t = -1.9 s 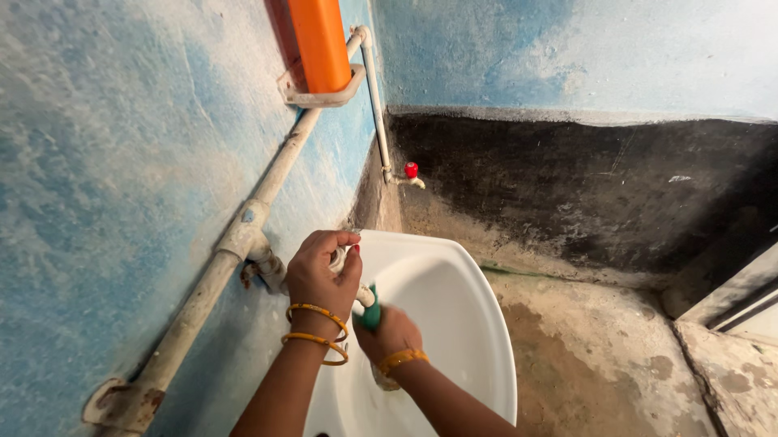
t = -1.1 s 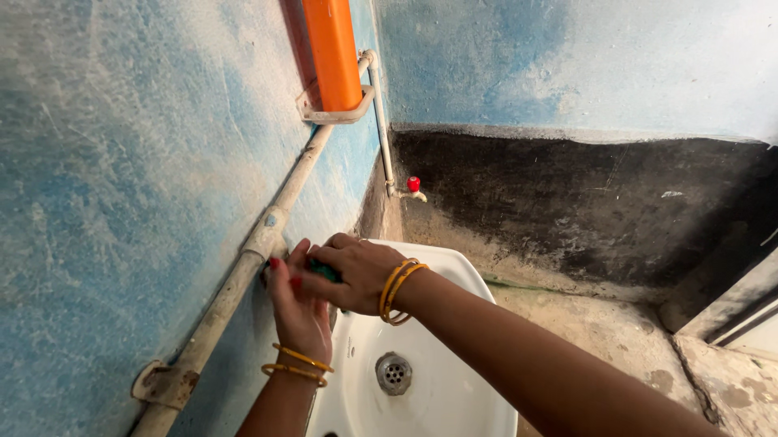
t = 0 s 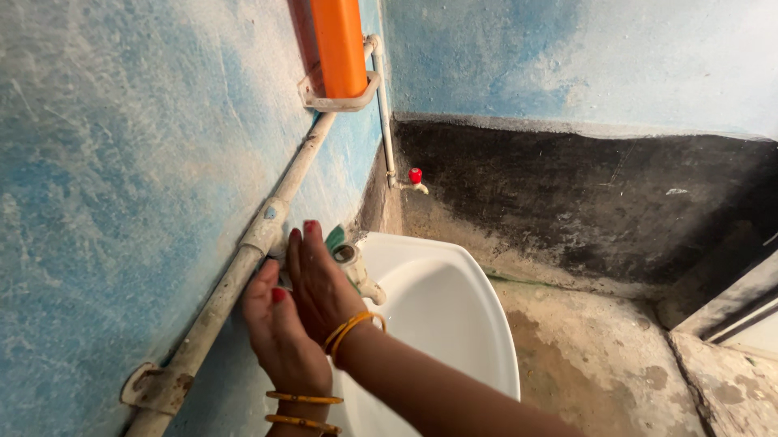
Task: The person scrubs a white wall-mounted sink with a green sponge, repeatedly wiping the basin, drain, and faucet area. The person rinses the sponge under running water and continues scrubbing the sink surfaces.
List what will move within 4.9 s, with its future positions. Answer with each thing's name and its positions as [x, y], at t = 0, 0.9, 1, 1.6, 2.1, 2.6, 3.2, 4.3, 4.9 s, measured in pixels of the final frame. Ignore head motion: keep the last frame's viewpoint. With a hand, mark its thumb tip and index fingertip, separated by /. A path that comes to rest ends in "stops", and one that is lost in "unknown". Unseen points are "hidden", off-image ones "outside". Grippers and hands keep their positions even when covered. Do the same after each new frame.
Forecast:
green scouring sponge: [334, 239] [317, 248] [318, 250] [332, 285] [335, 289] [371, 344] [421, 288] [366, 268] [360, 287]
left hand: [279, 294]/[275, 266] [284, 302]/[283, 272] [302, 299]/[296, 266] [333, 294]/[325, 266] [326, 299]/[320, 264] [367, 350]/[371, 329] [330, 303]/[315, 287] [354, 245]/[368, 240] [362, 241]/[363, 235]
right hand: [301, 295]/[302, 253] [313, 319]/[295, 306] [327, 296]/[314, 282] [370, 295]/[362, 269] [367, 296]/[357, 265] [392, 305]/[389, 299] [418, 288]/[419, 281] [374, 271]/[356, 265] [355, 331]/[381, 276]

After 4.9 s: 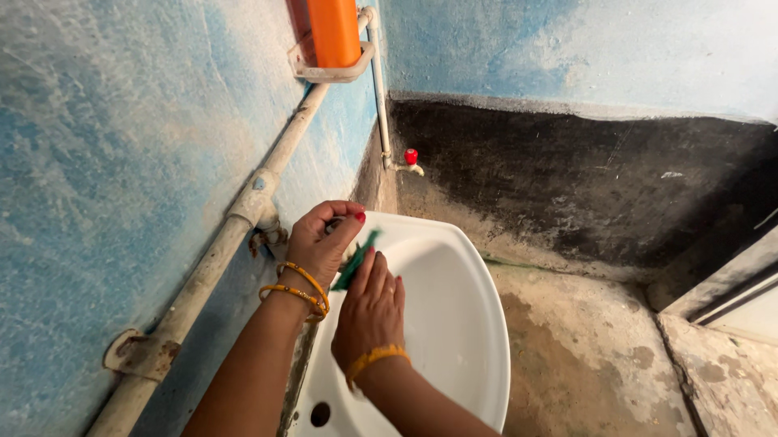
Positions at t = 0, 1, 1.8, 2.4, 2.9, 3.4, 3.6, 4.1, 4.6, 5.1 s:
green scouring sponge: [356, 262] [357, 247] [359, 255] [403, 261] [354, 224] [357, 235] [356, 238] [361, 251] [364, 263] [368, 274]
left hand: [359, 217]/[360, 212] [357, 217]/[360, 213] [356, 218]/[361, 214] [355, 218]/[359, 214] [345, 214]/[358, 204] [346, 211]/[348, 202] [348, 216]/[348, 201] [375, 227]/[352, 214] [370, 223]/[363, 212] [370, 228]/[367, 216]
right hand: [351, 306]/[377, 250] [352, 318]/[382, 244] [344, 331]/[384, 262] [393, 272]/[404, 263] [352, 241]/[357, 231] [348, 243]/[355, 223] [294, 292]/[360, 232] [309, 297]/[349, 241] [332, 303]/[360, 245] [348, 303]/[352, 265]

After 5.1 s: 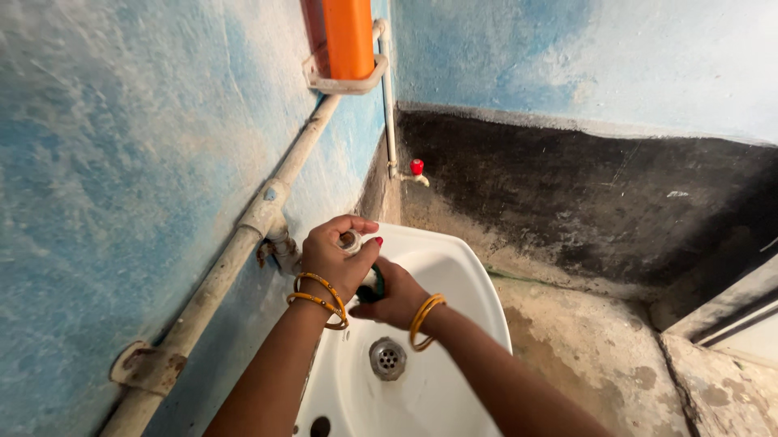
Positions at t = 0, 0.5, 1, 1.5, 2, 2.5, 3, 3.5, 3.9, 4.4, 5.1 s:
green scouring sponge: [372, 286] [384, 280] [385, 287] [385, 289] [398, 304] [369, 274] [340, 277] [349, 279] [348, 279] [355, 279] [377, 249]
left hand: [377, 241]/[375, 228] [360, 220]/[349, 226] [363, 217]/[364, 211] [364, 212]/[367, 217] [372, 215]/[364, 241] [375, 221]/[374, 235] [368, 217]/[372, 227] [370, 220]/[364, 240] [365, 219]/[374, 226] [362, 217]/[373, 223] [362, 211]/[370, 216]
right hand: [352, 314]/[357, 276] [388, 218]/[349, 259] [405, 235]/[355, 260] [405, 244]/[359, 263] [425, 280]/[391, 284] [400, 289]/[371, 268] [371, 318]/[337, 290] [370, 320]/[342, 289] [387, 312]/[357, 287] [388, 310]/[359, 288] [378, 273]/[383, 220]

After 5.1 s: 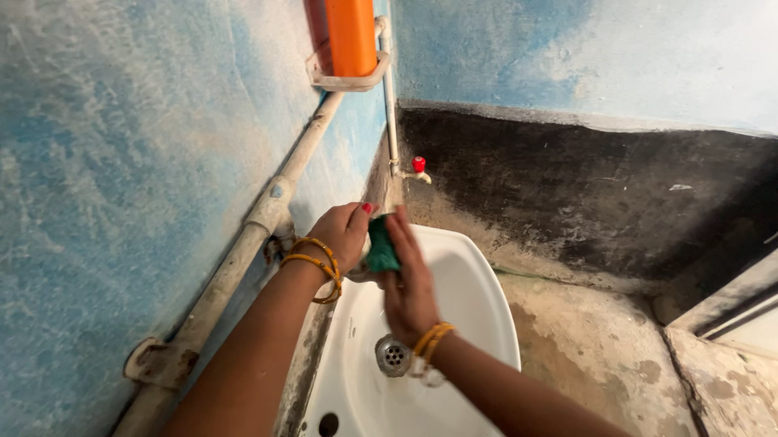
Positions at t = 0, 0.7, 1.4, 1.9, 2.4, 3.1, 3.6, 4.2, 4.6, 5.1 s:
green scouring sponge: [382, 246] [423, 231] [358, 253] [361, 270] [357, 268] [359, 265] [353, 289] [356, 248] [352, 248] [390, 232]
left hand: [365, 208]/[374, 213] [361, 206]/[371, 208] [355, 204]/[365, 203] [356, 203]/[365, 201] [350, 199]/[361, 195] [336, 200]/[350, 193] [341, 225]/[316, 194] [369, 331]/[351, 294] [357, 308]/[342, 271] [387, 292]/[370, 248]
right hand: [384, 271]/[387, 216] [430, 214]/[420, 247] [350, 312]/[366, 251] [352, 322]/[383, 257] [347, 323]/[384, 256] [339, 314]/[369, 269] [344, 315]/[358, 291] [351, 296]/[350, 257] [353, 283]/[347, 248] [381, 255]/[397, 223]

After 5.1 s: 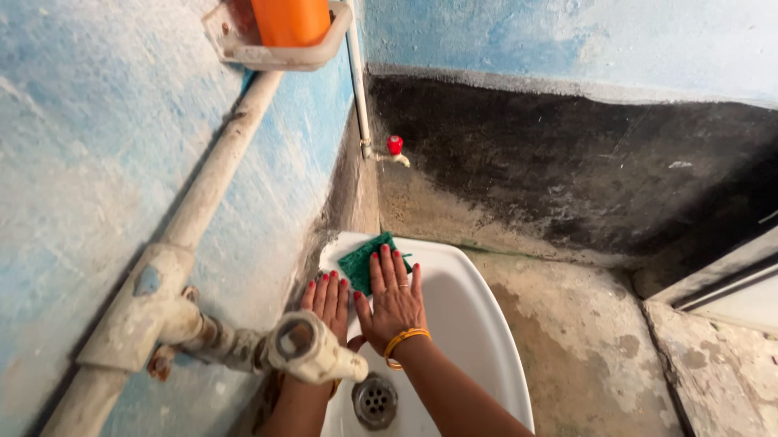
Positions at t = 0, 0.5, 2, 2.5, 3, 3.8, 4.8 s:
green scouring sponge: [367, 262] [350, 239] [365, 238] [427, 246] [436, 271] [467, 338] [477, 364]
left hand: [367, 333]/[343, 280] [363, 314]/[333, 251] [378, 295]/[338, 234] [439, 331]/[421, 250] [455, 353]/[434, 308] [483, 427]/[458, 377] outside/[451, 409]
right hand: [358, 294]/[376, 250] [353, 259]/[352, 239] [374, 247]/[383, 243] [433, 252]/[443, 256] [440, 279]/[448, 287] [467, 352]/[477, 358] [472, 383]/[481, 388]

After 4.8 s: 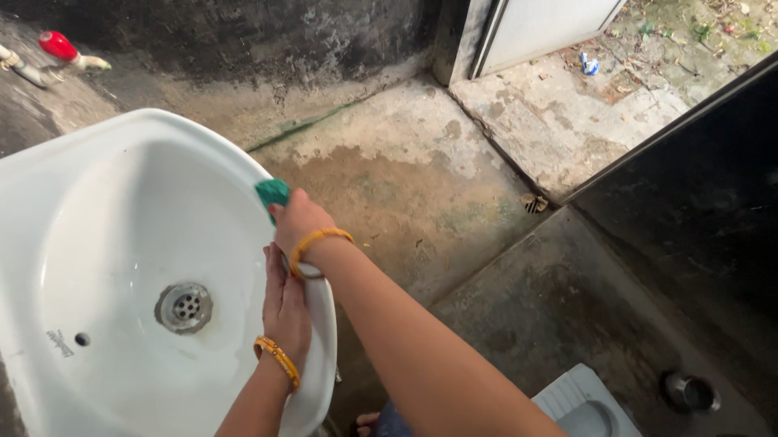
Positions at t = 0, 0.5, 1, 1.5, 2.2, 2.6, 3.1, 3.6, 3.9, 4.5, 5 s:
green scouring sponge: [272, 195] [268, 214] [311, 260] [322, 350] [322, 367] [330, 329] outside outside outside outside outside
left hand: [290, 277]/[276, 248] [292, 323]/[274, 278] [291, 327]/[291, 298] [282, 324]/[291, 302] [282, 329]/[301, 318] [279, 328]/[291, 314] [241, 330]/[275, 336] [158, 358]/[213, 328] [122, 357]/[163, 334] [131, 362]/[172, 348] [42, 396]/[90, 357]
right hand: [275, 213]/[295, 214] [272, 227]/[292, 225] [308, 275]/[327, 270] [315, 366]/[337, 344] [312, 371]/[336, 354] [321, 336]/[334, 332] [245, 429]/[252, 403] outside/[245, 414] outside outside outside

